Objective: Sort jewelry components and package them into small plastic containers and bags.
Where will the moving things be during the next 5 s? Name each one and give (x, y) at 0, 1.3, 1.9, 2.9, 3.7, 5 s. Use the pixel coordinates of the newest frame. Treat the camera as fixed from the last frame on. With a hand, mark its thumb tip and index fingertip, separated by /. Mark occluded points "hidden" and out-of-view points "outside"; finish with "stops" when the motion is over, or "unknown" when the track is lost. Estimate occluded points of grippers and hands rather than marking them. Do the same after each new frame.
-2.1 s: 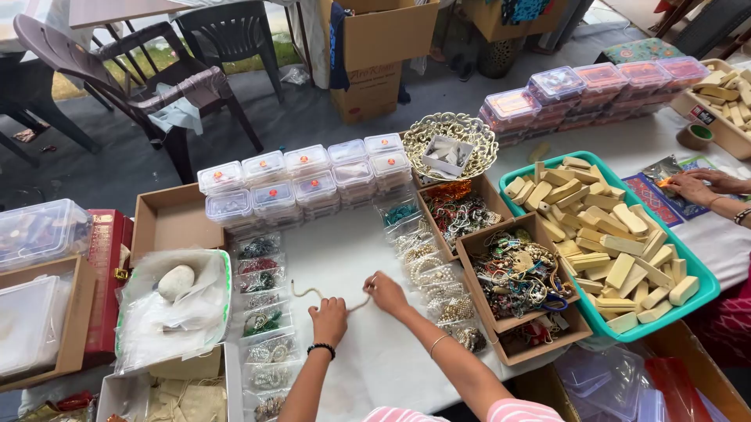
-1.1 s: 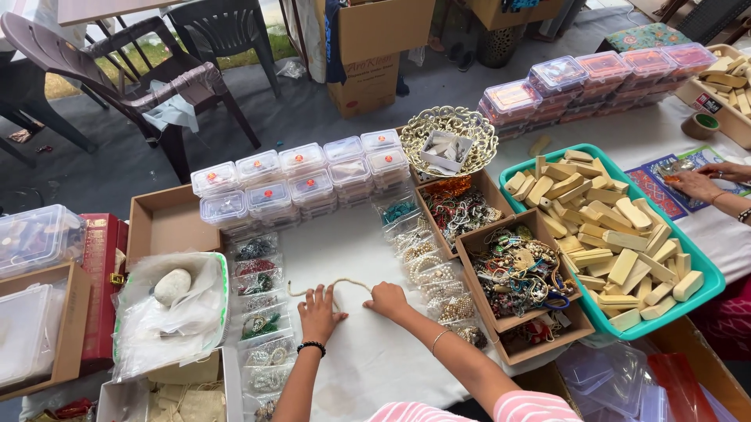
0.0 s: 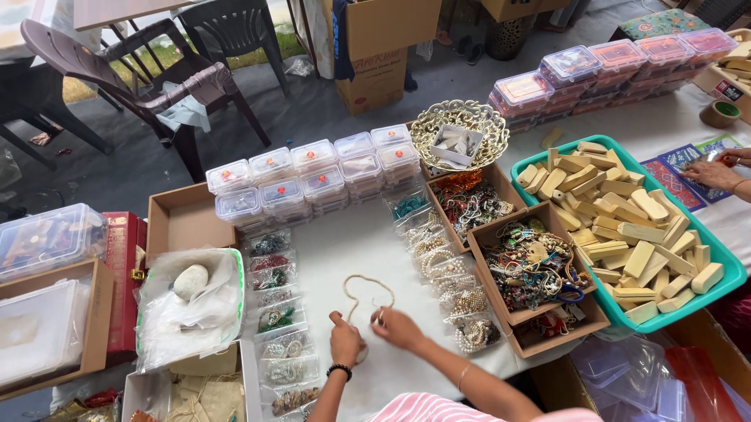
cream bead string: (358, 285) (383, 314) (371, 305) hidden (319, 298) hidden
left hand: (350, 326)/(338, 318) (367, 306)/(367, 307) (349, 311)/(351, 311) (399, 341)/(401, 336) (344, 274)/(347, 273) (391, 302)/(388, 303)
right hand: (372, 327)/(374, 322) (415, 308)/(415, 314) (415, 281)/(418, 282) (308, 309)/(309, 312) (331, 358)/(326, 343) (313, 281)/(315, 282)

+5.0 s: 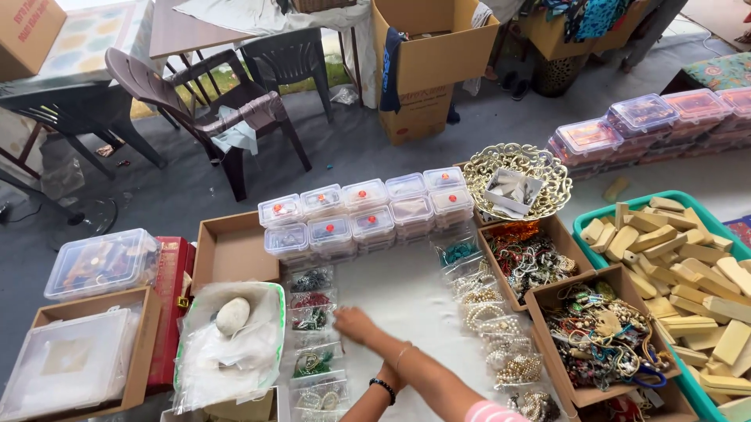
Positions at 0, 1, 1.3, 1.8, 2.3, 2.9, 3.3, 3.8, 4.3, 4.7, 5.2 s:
cream bead string: hidden (390, 334) (400, 334) (408, 337) (390, 331) (384, 335) (389, 353) (387, 345) (378, 347) (408, 343) (421, 335)
left hand: (420, 362)/(417, 361) (392, 330)/(391, 329) (401, 334)/(401, 333) (401, 334)/(405, 323) (368, 337)/(362, 311) (361, 329)/(361, 326) (384, 348)/(381, 355) (380, 337)/(390, 341) (365, 331)/(381, 330) (399, 322)/(413, 333) (391, 320)/(403, 313)
right hand: (340, 326)/(341, 327) (379, 388)/(371, 377) (346, 354)/(335, 329) (437, 372)/(437, 370) (399, 309)/(394, 304) (389, 376)/(385, 341) (386, 346)/(395, 321) (394, 348)/(388, 334) (383, 347)/(381, 339) (409, 325)/(405, 332) (426, 314)/(419, 311)

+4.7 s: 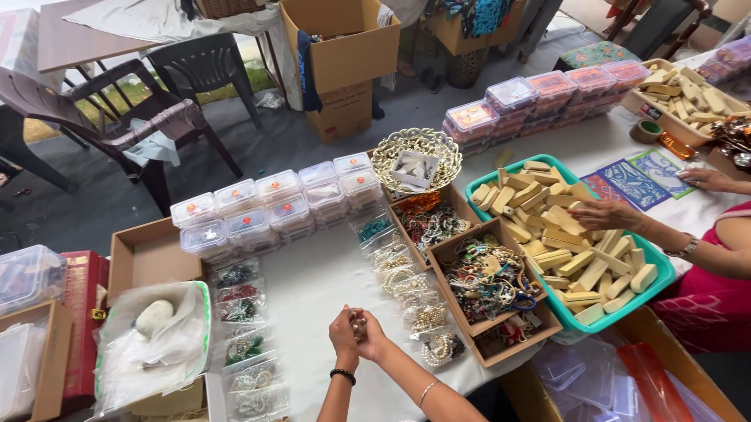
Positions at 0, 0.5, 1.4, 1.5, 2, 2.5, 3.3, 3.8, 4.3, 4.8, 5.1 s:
cream bead string: (357, 326) (367, 315) (368, 338) (366, 336) (356, 328) (346, 320) (331, 312) hidden hidden hidden hidden
left hand: (344, 307)/(359, 314) (338, 308)/(350, 300) (365, 319)/(370, 320) (373, 325)/(370, 323) (306, 310)/(305, 317) (334, 300)/(346, 305) (320, 301)/(326, 302) (347, 283)/(349, 274) (345, 289)/(350, 281) (341, 291)/(350, 284) (342, 277)/(338, 265)
right hand: (357, 310)/(354, 316) (368, 294)/(362, 293) (354, 295)/(350, 292) (344, 300)/(337, 295) (359, 285)/(353, 270) (348, 290)/(341, 297) (339, 301)/(334, 300) (350, 283)/(337, 284) (353, 291)/(334, 296) (355, 284)/(350, 275) (347, 282)/(337, 284)

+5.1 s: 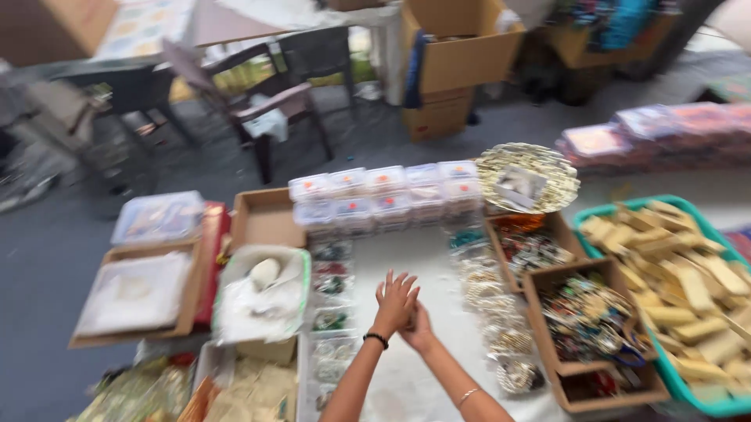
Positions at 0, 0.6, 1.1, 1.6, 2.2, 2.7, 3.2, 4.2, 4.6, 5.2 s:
cream bead string: hidden (420, 334) (426, 343) (422, 348) (427, 373) (421, 376) (437, 374) (408, 303) hidden hidden
small clear plastic bag: hidden hidden hidden hidden (225, 326) (250, 315) (417, 344) (403, 330) (406, 321) (402, 333)
stack of clear plastic bags: (258, 304) (258, 304) (260, 302) (253, 314) (232, 330) (236, 312) (244, 321) stops
left hand: (413, 288)/(410, 274) (274, 292)/(243, 276) (269, 296)/(250, 291) (258, 308)/(253, 318) (230, 327)/(228, 341) (295, 314)/(295, 309) (408, 371)/(402, 358) (417, 371)/(416, 339) (410, 354)/(405, 336) (410, 355)/(407, 357)
right hand: (414, 292)/(403, 292) (418, 315)/(411, 327) (421, 322)/(415, 335) (419, 329)/(412, 341) (418, 353)/(413, 364) (412, 356)/(407, 369) (436, 353)/(425, 361) (407, 314)/(407, 309) (429, 356)/(439, 364) (415, 344)/(420, 358)

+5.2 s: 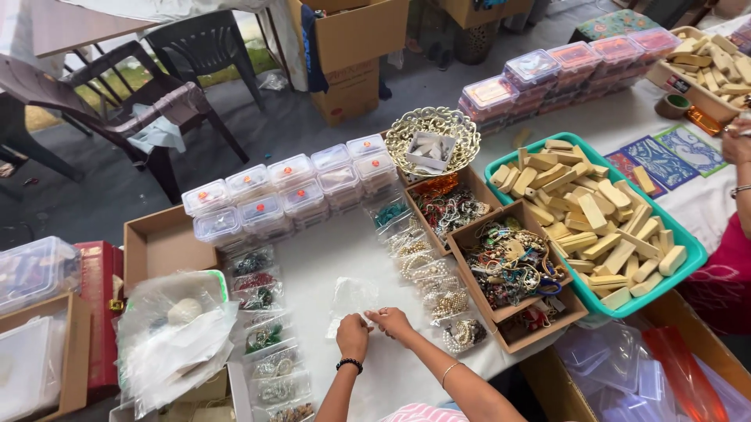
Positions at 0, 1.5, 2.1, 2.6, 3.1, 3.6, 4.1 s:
cream bead string: hidden hidden hidden hidden (375, 297) (367, 286) (362, 278)
small clear plastic bag: (352, 305) (347, 311) (344, 320) (351, 302) (349, 286) (344, 260) (365, 258)
left hand: (364, 323)/(362, 326) (370, 321)/(354, 322) (355, 304)/(348, 307) (347, 297)/(342, 300) (316, 312)/(338, 284) (361, 289)/(358, 272) (357, 285)/(353, 273)
right hand: (366, 311)/(373, 322) (370, 305)/(365, 310) (362, 299)/(366, 300) (364, 279)/(352, 268) (351, 272)/(353, 270) (371, 274)/(368, 264) (374, 276)/(372, 269)

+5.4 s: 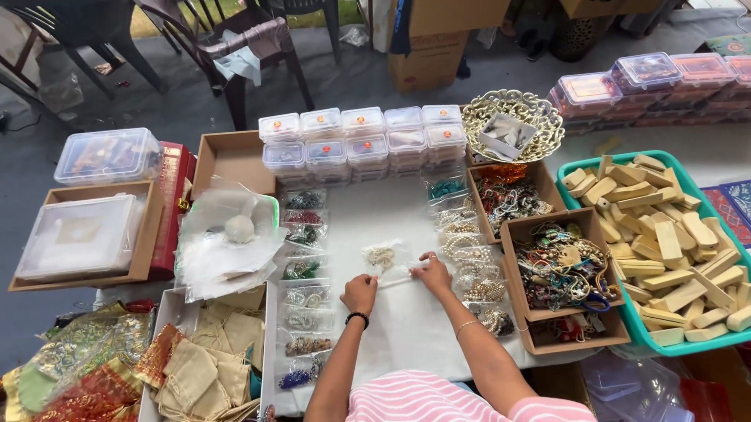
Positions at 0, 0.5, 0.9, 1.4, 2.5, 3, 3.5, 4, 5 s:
cream bead string: (380, 256) (385, 264) (389, 256) (382, 269) (393, 274) (388, 273) (392, 278) (395, 288) (405, 279)
small clear plastic bag: (386, 261) (392, 265) (389, 253) (384, 271) (394, 271) (388, 273) (392, 278) (395, 288) (405, 279)
left hand: (377, 278)/(374, 282) (378, 292)/(381, 282) (373, 243)/(374, 237) (370, 281)/(368, 278) (372, 262)/(370, 260) (370, 264)/(369, 264) (382, 275)/(377, 263) (386, 292)/(379, 281) (415, 289)/(412, 268)
right hand: (409, 268)/(418, 261) (407, 269)/(417, 258) (405, 242)/(408, 235) (403, 281)/(404, 278) (414, 254)/(410, 258) (404, 260)/(410, 269) (403, 266)/(405, 271) (406, 273)/(405, 276) (402, 251)/(403, 247)

